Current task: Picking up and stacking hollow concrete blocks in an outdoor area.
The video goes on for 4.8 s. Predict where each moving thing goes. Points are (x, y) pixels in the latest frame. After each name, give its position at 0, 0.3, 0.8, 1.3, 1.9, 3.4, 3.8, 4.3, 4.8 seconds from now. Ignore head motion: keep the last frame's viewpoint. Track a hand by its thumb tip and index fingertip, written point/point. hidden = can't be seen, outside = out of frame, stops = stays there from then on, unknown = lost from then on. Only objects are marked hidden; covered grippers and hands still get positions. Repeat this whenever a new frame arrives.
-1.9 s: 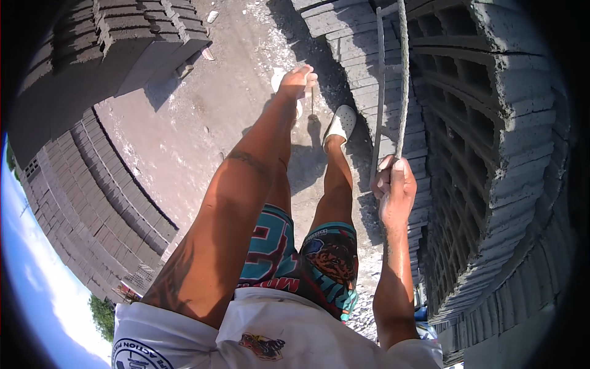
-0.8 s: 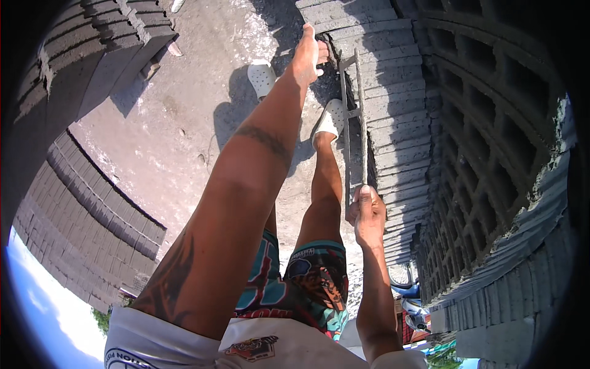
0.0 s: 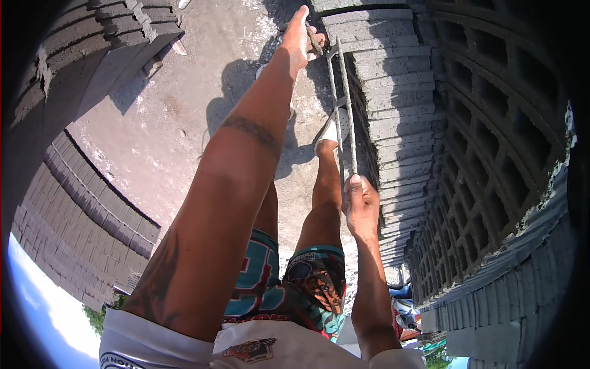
single ladder-shaped block mold frame: (342, 103) (377, 97) (327, 115) (345, 111) (433, 27) outside outside outside outside
bundle of ladder-shaped block mold frames: (316, 44) (320, 43) (313, 46) (315, 48) (282, 11) outside outside outside outside
left hand: (297, 5)/(303, 28) (308, 10)/(317, 26) (304, 11)/(314, 32) (307, 15)/(313, 33) outside/(289, 1) outside outside outside outside
right hand: (358, 179)/(348, 194) (368, 189)/(358, 206) (350, 185)/(340, 203) (363, 189)/(349, 206) (386, 160)/(360, 168) (402, 91)/(363, 118) (332, 75)/(317, 107) (359, 72)/(337, 105) (392, 13)/(368, 52)

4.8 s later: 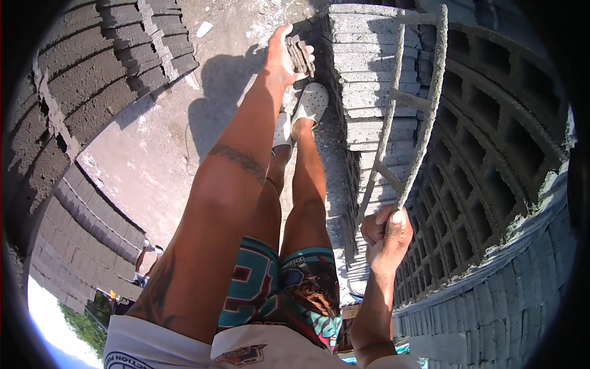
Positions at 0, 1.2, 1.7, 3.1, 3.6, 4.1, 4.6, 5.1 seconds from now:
single ladder-shaped block mold frame: (411, 103) (391, 87) (346, 254) hidden (263, 311) (272, 307) (278, 304) (283, 302)
bundle of ladder-shaped block mold frames: (301, 56) (280, 42) (193, 178) (255, 305) (268, 305) (199, 268) (271, 313) (359, 361)
left hand: (289, 25)/(305, 39) (259, 29)/(277, 43) (169, 158)/(194, 170) (248, 310)/(244, 301) (245, 310)/(251, 299) (216, 272)/(203, 266) (282, 314)/(276, 311) outside/(365, 367)
right hand: (401, 216)/(380, 224) (405, 197)/(386, 209) (329, 283)/(320, 288) (257, 350)/(258, 346) (256, 315)/(254, 311) (245, 302)/(243, 303) (257, 296)/(256, 297) (284, 304)/(283, 303)

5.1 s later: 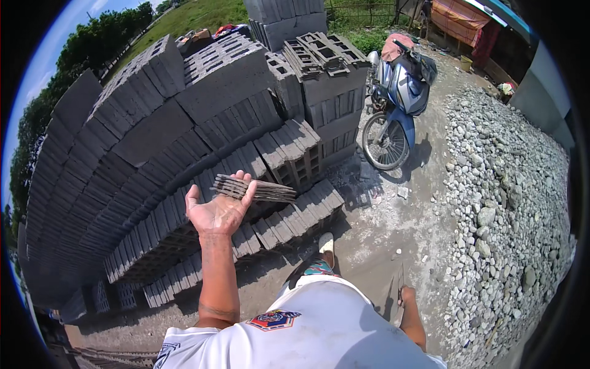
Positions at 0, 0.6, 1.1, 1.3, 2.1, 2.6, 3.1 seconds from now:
single ladder-shaped block mold frame: (396, 291) (409, 232) (434, 207) (441, 176) (340, 26) (319, 39) (316, 59)
bundle of ladder-shaped block mold frames: (254, 190) (311, 23) (313, 28) (322, 40) (320, 45) (320, 45) (320, 53)
left hand: (197, 185)/(234, 175) outside (298, 32)/(311, 27) (314, 50)/(325, 49) (342, 98)/(347, 102) (329, 107)/(331, 111) (320, 76)/(324, 83)
right hand: (404, 286)/(400, 290) (418, 239)/(414, 242) (440, 213)/(439, 216) (445, 176)/(445, 181) (348, 25)/(350, 26) (331, 42)/(331, 48) (297, 35)/(301, 42)

